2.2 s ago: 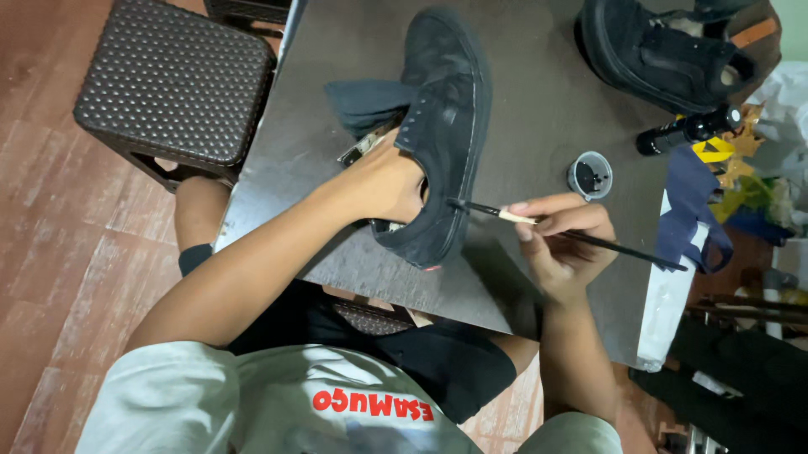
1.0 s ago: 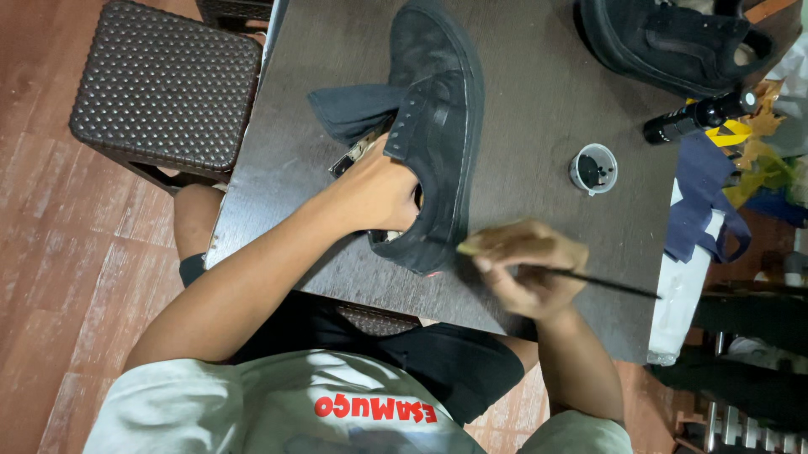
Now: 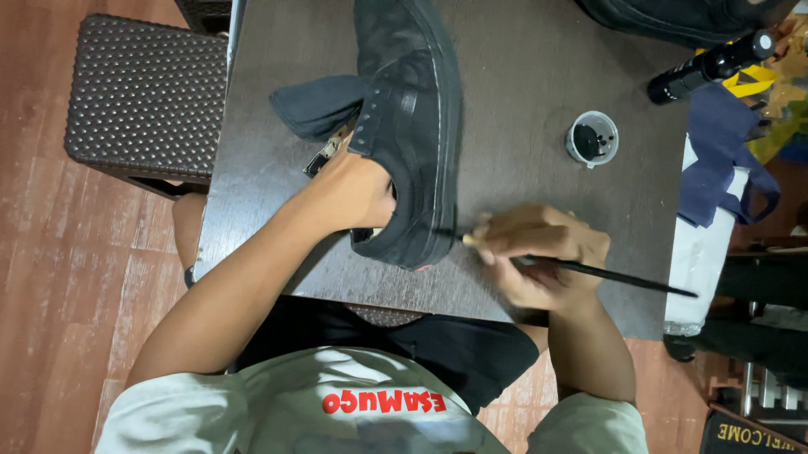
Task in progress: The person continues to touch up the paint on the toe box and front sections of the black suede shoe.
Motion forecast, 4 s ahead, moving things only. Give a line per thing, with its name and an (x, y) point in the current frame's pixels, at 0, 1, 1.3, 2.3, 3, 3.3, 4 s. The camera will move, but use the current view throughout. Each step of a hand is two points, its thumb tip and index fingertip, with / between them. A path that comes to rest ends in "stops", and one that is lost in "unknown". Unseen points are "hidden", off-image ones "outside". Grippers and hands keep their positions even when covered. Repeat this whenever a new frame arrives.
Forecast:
thin black paintbrush: (563, 264) (567, 236) (574, 214) (555, 225) (561, 223) (524, 301) (485, 314)
left hand: (407, 185)/(398, 184) (397, 184)/(388, 195) (395, 183)/(387, 195) (396, 185)/(390, 193) (396, 187)/(391, 190) (405, 184)/(402, 177) (422, 191)/(420, 172)
right hand: (476, 252)/(481, 251) (482, 234)/(494, 234) (495, 210)/(509, 211) (475, 218)/(489, 221) (487, 208)/(498, 214) (486, 289)/(491, 278) (433, 303)/(431, 297)

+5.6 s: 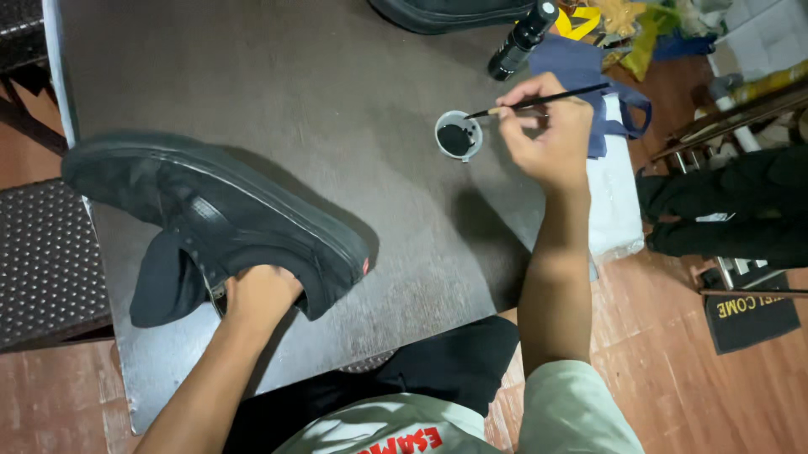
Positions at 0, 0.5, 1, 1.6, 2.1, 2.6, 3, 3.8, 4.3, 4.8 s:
black suede sneaker: (221, 217) (220, 219) (242, 210) (257, 182) (262, 182) stops
thin black paintbrush: (537, 101) (509, 104) (554, 97) (494, 173) (459, 231) (437, 242) (429, 262) (443, 237) stops
left hand: (285, 256)/(284, 246) (289, 256)/(286, 247) (306, 240)/(304, 233) (320, 238)/(303, 225) (338, 247)/(302, 195) stops
right hand: (507, 107)/(509, 101) (486, 121)/(483, 115) (515, 95)/(524, 91) (445, 184)/(478, 174) (398, 260)/(422, 249) (374, 268)/(394, 261) (364, 281)/(379, 277) (379, 259)/(392, 256) (380, 247)/(397, 241) (378, 243)/(395, 240)

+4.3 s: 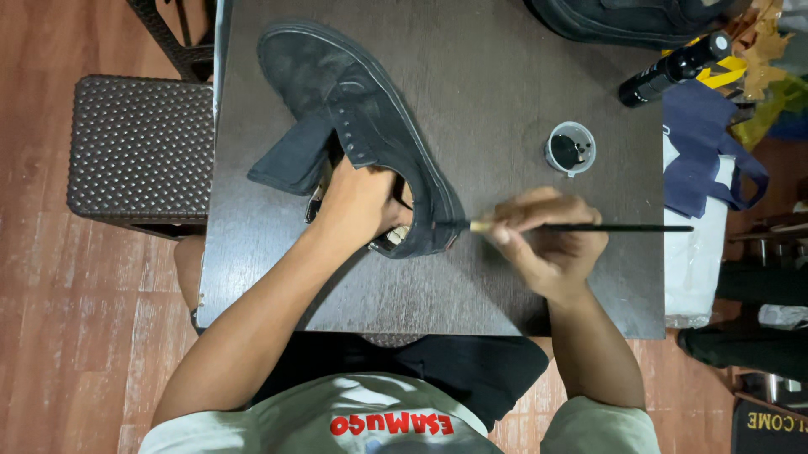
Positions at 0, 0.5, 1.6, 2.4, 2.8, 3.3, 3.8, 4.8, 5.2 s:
black suede sneaker: (372, 132) (375, 133) (374, 132) (372, 131) (372, 132) (373, 133) (368, 132) (405, 170) (398, 176)
thin black paintbrush: (562, 227) (562, 233) (534, 259) (548, 244) (552, 224) (532, 249) (693, 189) (688, 143) (665, 139)
left hand: (419, 218)/(405, 154) (422, 219)/(405, 156) (427, 217)/(404, 155) (418, 218)/(402, 157) (417, 217)/(404, 156) (418, 219)/(404, 162) (374, 198)/(373, 189) (363, 221)/(358, 215) (366, 233)/(356, 227)
right hand: (489, 228)/(510, 227) (489, 223)/(509, 225) (463, 252)/(479, 254) (474, 243)/(490, 244) (486, 216)/(505, 219) (462, 250)/(472, 250) (636, 140)/(661, 153) (642, 131)/(649, 132) (624, 140)/(629, 138)

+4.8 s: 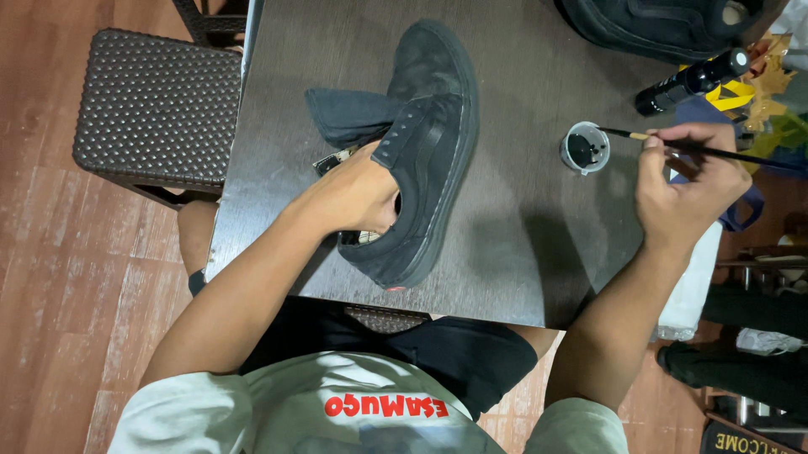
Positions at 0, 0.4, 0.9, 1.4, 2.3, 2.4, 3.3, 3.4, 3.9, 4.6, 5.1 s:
black suede sneaker: (424, 151) (414, 158) (405, 158) (411, 151) (432, 147) stops
thin black paintbrush: (702, 149) (678, 145) (656, 139) (700, 140) (563, 276) (560, 275) (563, 266) (557, 262) (570, 258) (544, 278) (563, 259)
left hand: (377, 198)/(374, 190) (378, 211)/(367, 206) (396, 211)/(385, 204) (373, 217)/(355, 213) (404, 219)/(417, 205) (404, 220)/(417, 205) (408, 220)/(418, 203) stops
right hand: (659, 134)/(666, 135) (638, 143)/(644, 141) (623, 144)/(630, 142) (672, 141)/(675, 136) (486, 279)/(518, 280) (481, 278)/(510, 278) (485, 274)/(510, 269) (483, 271)/(507, 266) (484, 261)/(509, 261) (472, 275)/(494, 281) (486, 258)/(507, 265)

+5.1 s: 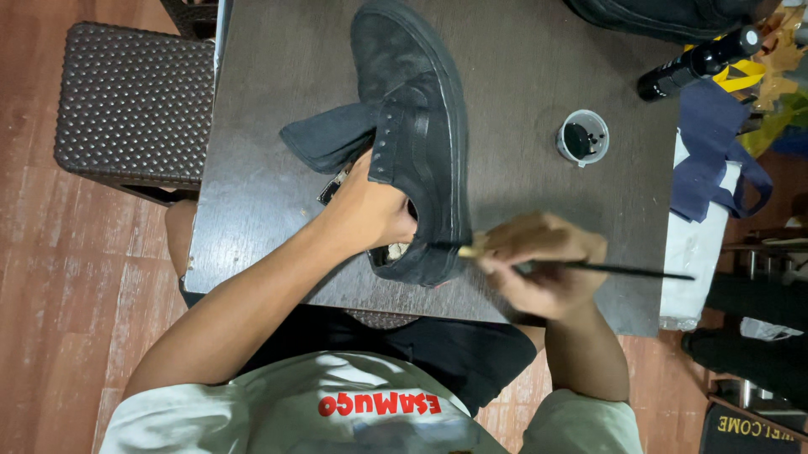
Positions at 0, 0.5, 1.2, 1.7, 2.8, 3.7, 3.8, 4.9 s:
black suede sneaker: (418, 141) (414, 140) (415, 139) (415, 140) (414, 139) (416, 141) (417, 141) (345, 99)
thin black paintbrush: (559, 262) (580, 242) (582, 234) (569, 243) (564, 252) (560, 255) (557, 262) (543, 268)
left hand: (407, 219)/(412, 196) (409, 220)/(412, 197) (413, 220)/(414, 195) (414, 221)/(414, 194) (421, 218)/(415, 190) (414, 216)/(410, 181) (415, 213)/(409, 180) (400, 160)/(382, 149)
right hand: (478, 262)/(500, 269) (498, 245)/(521, 246) (499, 236)/(521, 239) (492, 248)/(515, 248) (487, 248)/(509, 252) (487, 249)/(509, 253) (484, 259)/(504, 262) (485, 239)/(499, 256)

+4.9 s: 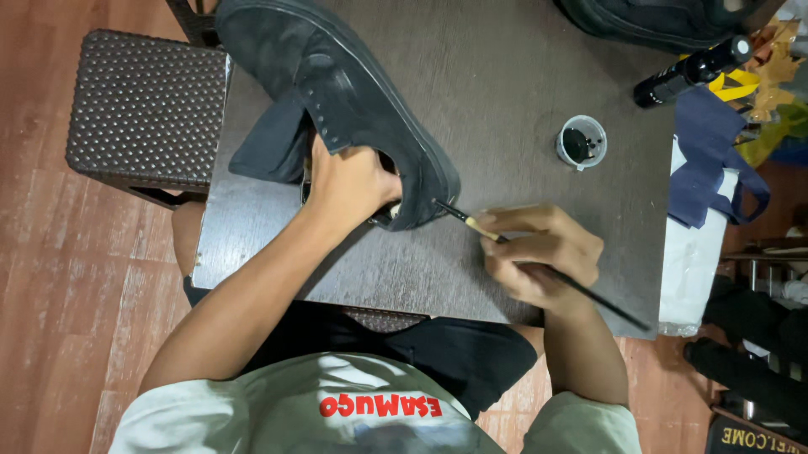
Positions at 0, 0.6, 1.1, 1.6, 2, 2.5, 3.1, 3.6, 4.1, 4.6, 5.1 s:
black suede sneaker: (350, 103) (346, 105) (349, 104) (350, 102) (350, 102) (349, 102) (382, 126) (440, 196) stops
thin black paintbrush: (540, 264) (506, 280) (506, 278) (533, 254) (541, 245) (546, 236) (605, 231) (587, 313) (582, 294) (585, 302) (554, 302)
left hand: (402, 162)/(384, 152) (398, 167)/(385, 151) (397, 164)/(388, 144) (398, 170)/(388, 141) (396, 170)/(390, 138) (390, 168)/(389, 139) (381, 199)/(371, 185) (392, 285)/(421, 253) (391, 290)/(432, 253) (391, 292)/(435, 248) (391, 293)/(430, 253)
right hand: (484, 235)/(497, 252) (448, 248)/(451, 273) (452, 247)/(453, 270) (469, 239)/(478, 251) (471, 228)/(483, 244) (479, 223)/(490, 237) (578, 229)/(601, 227) (510, 300)/(526, 308) (503, 290)/(520, 295) (497, 303)/(511, 303) (476, 303)/(487, 305)

